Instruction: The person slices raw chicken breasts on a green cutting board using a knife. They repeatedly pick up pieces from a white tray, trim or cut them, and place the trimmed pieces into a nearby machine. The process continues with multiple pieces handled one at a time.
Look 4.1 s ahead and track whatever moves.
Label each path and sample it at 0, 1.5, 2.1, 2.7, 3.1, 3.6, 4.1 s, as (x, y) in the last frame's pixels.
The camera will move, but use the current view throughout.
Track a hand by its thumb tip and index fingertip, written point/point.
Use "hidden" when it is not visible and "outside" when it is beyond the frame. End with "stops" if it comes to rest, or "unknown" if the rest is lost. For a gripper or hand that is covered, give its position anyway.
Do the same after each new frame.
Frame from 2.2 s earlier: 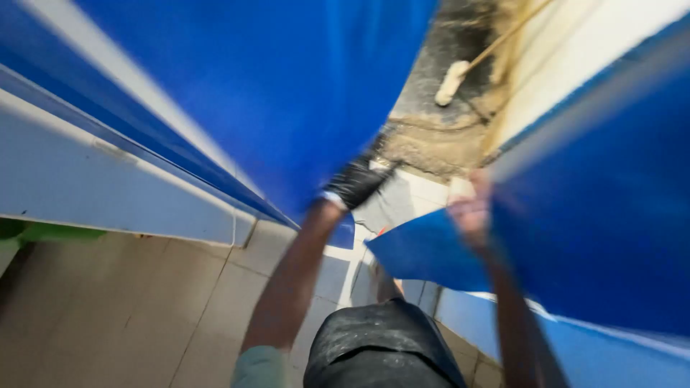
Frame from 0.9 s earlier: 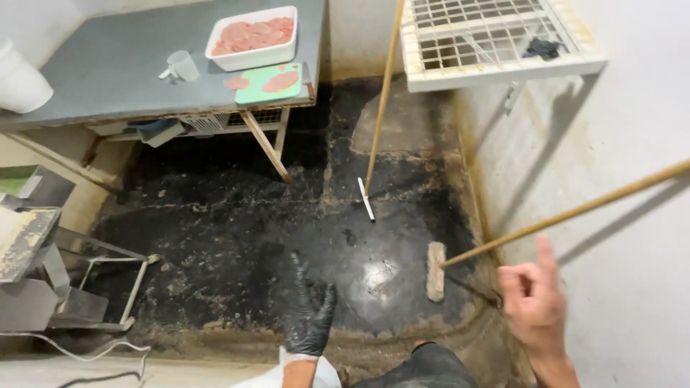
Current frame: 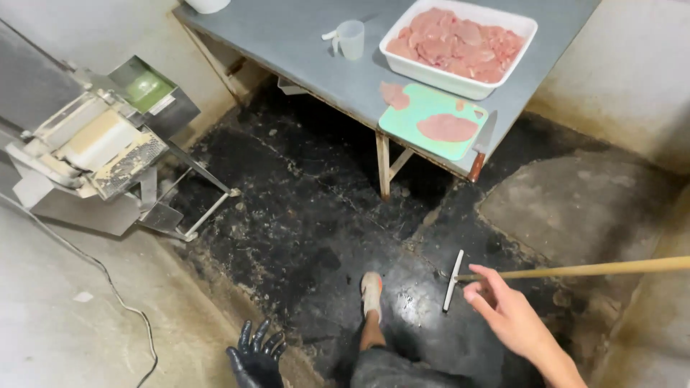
large knife with wooden handle: (484, 140) (475, 160) (460, 161) (458, 147) (445, 154) (443, 144) (439, 145)
broad chicken breast fillet: (446, 128) (463, 129) (462, 131) (457, 134) stops
left hand: (227, 345)/(249, 319) (447, 137)/(464, 135) (452, 144)/(474, 135) (449, 147)/(470, 139) stops
right hand: (473, 289)/(472, 268) (456, 182)/(456, 185) (447, 176)/(441, 179) (448, 155)/(442, 165) (438, 166)/(434, 175) (439, 148)/(433, 158) (438, 149)/(433, 159)

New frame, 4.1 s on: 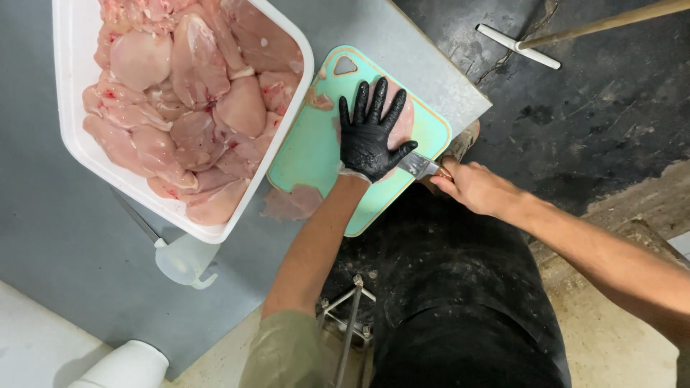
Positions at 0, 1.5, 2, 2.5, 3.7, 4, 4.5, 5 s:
large knife with wooden handle: (415, 164) (417, 247) (376, 139) (388, 184) (352, 187) (414, 230) (425, 217) (387, 226)
broad chicken breast fillet: (386, 127) (373, 129) (373, 137) (369, 151) (362, 155) (362, 155) (362, 155) (373, 142)
long thin chicken slice: hidden (333, 93) (346, 92) (334, 141) (310, 195) (282, 220) (278, 212) (278, 212)
left hand: (416, 142)/(404, 92) (319, 80)/(317, 74) (329, 87)/(325, 73) (297, 145)/(296, 136) (267, 223)/(269, 216) (243, 255)/(242, 247) (372, 154)/(352, 145) (355, 163)/(355, 163)
right hand: (436, 179)/(449, 184) (450, 279)/(456, 276) (398, 186)/(412, 199) (410, 231)/(428, 241) (387, 231)/(407, 230) (448, 270)/(466, 265) (448, 274)/(443, 273) (431, 270)/(418, 240)

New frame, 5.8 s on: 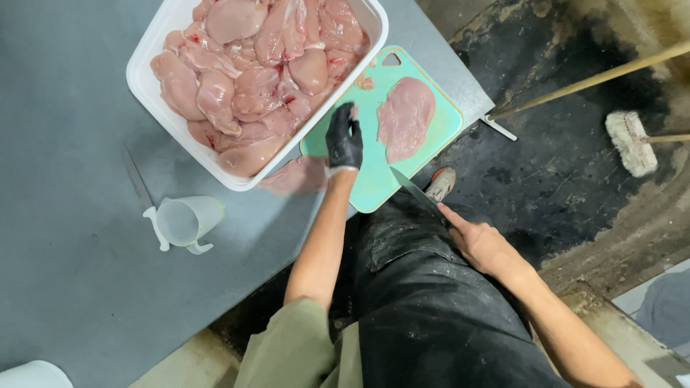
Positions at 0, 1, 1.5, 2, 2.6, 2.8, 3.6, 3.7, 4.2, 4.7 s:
large knife with wooden handle: (420, 196) (473, 197) (462, 159) (415, 155) (416, 174) (410, 172) (412, 221) (431, 224) (463, 209) (489, 192)
broad chicken breast fillet: (406, 117) (402, 132) (396, 136) (403, 136) (402, 134) (402, 132) (396, 136) (399, 136) (400, 131) (398, 127)
left hand: (354, 121)/(348, 102) (411, 118)/(416, 100) (376, 181)/(368, 177) (398, 150)/(382, 124) (399, 150)/(378, 124) (399, 150)/(377, 123) (380, 151)/(366, 125) (367, 154)/(359, 128) (393, 125)/(377, 98) (393, 123)/(377, 101)
right hand: (454, 232)/(441, 207) (495, 240)/(505, 251) (488, 197)/(495, 212) (437, 179)/(447, 190) (428, 189)/(439, 204) (412, 180)/(423, 195) (442, 239)/(455, 249) (460, 245)/(473, 255) (488, 238)/(497, 249) (514, 218)/(536, 233)

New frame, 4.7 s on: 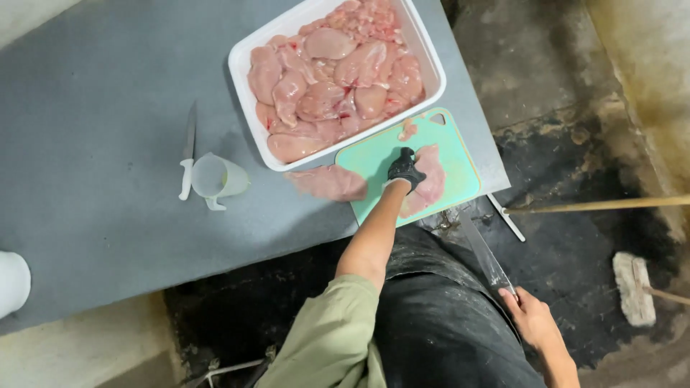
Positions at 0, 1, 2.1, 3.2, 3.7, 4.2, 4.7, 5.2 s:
large knife with wooden handle: (486, 259) (481, 262) (497, 265) hidden (264, 336) (323, 311) (378, 287) (466, 331)
broad chicken breast fillet: (425, 180) (490, 194) (358, 185) outside outside hidden hidden hidden
thin chicken slice: hidden hidden (306, 177) outside outside hidden hidden hidden
long thin chicken slice: (329, 183) (329, 183) (342, 187) outside outside hidden hidden hidden
plump chicken breast: (289, 96) (289, 96) (289, 96) (289, 96) (289, 96) (289, 96) (289, 96) (294, 82)
left hand: (422, 174)/(415, 152) (482, 183)/(481, 182) (361, 209)/(364, 172) outside outside outside (279, 211)/(273, 200) (309, 95)/(284, 76)
right hand: (501, 289)/(517, 311) (500, 292)/(517, 313) (515, 303)/(534, 323) unknown

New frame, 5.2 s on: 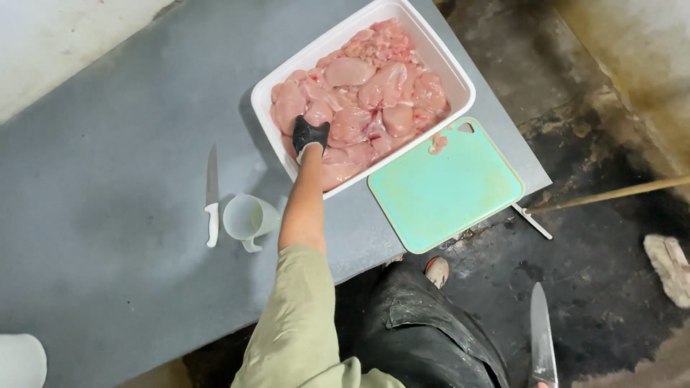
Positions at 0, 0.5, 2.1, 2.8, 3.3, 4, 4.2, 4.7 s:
large knife with wooden handle: (542, 338) (461, 281) (509, 265) (442, 219) (429, 235) (456, 253) (456, 237) (444, 264)
plump chicken breast: (318, 113) (331, 134) (424, 200) (427, 193) (427, 193) (440, 188) (446, 186) (444, 194)
left hand: (333, 123)/(305, 110) (333, 143)/(325, 132) (403, 220)/(409, 207) (424, 192)/(423, 188) (410, 196)/(410, 191) (442, 170)/(441, 163) (445, 170)/(445, 165) (447, 153)/(441, 143)
right hand: (530, 355)/(541, 377) (471, 320)/(483, 341) (518, 302)/(539, 324) (453, 245)/(460, 261) (443, 259)/(455, 272) (483, 287)/(493, 302) (474, 264)/(481, 280) (474, 283)/(489, 296)

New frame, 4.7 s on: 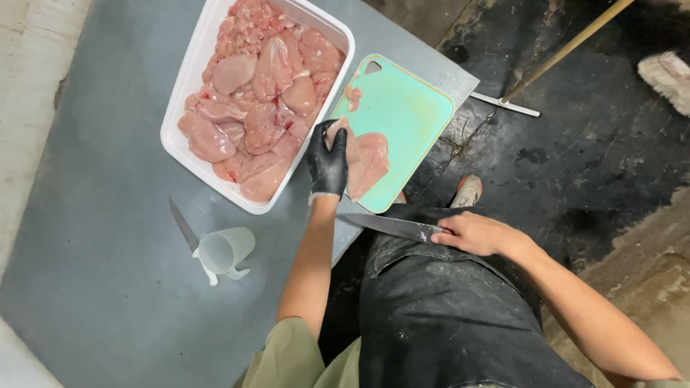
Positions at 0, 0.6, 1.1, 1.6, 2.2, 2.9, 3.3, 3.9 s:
large knife with wooden handle: (399, 227) (443, 185) (436, 128) (421, 120) (422, 152) (464, 180) (426, 176) (463, 177)
small tapered chicken strip: (339, 131) (403, 108) (404, 101) (402, 102) (407, 100) (395, 130) (330, 205) (321, 199)
left hand: (348, 125)/(340, 117) (378, 164)/(366, 143) (403, 103)/(397, 82) (411, 108)/(397, 84) (413, 109)/(397, 82) (387, 132)/(379, 113) (326, 192)/(311, 178) (382, 158)/(373, 157)
right hand: (430, 234)/(452, 238) (467, 218)/(480, 231) (454, 160)/(464, 174) (432, 151)/(440, 165) (433, 183)/(441, 196) (481, 216)/(495, 232) (454, 200)/(470, 213) (483, 215)/(498, 230)

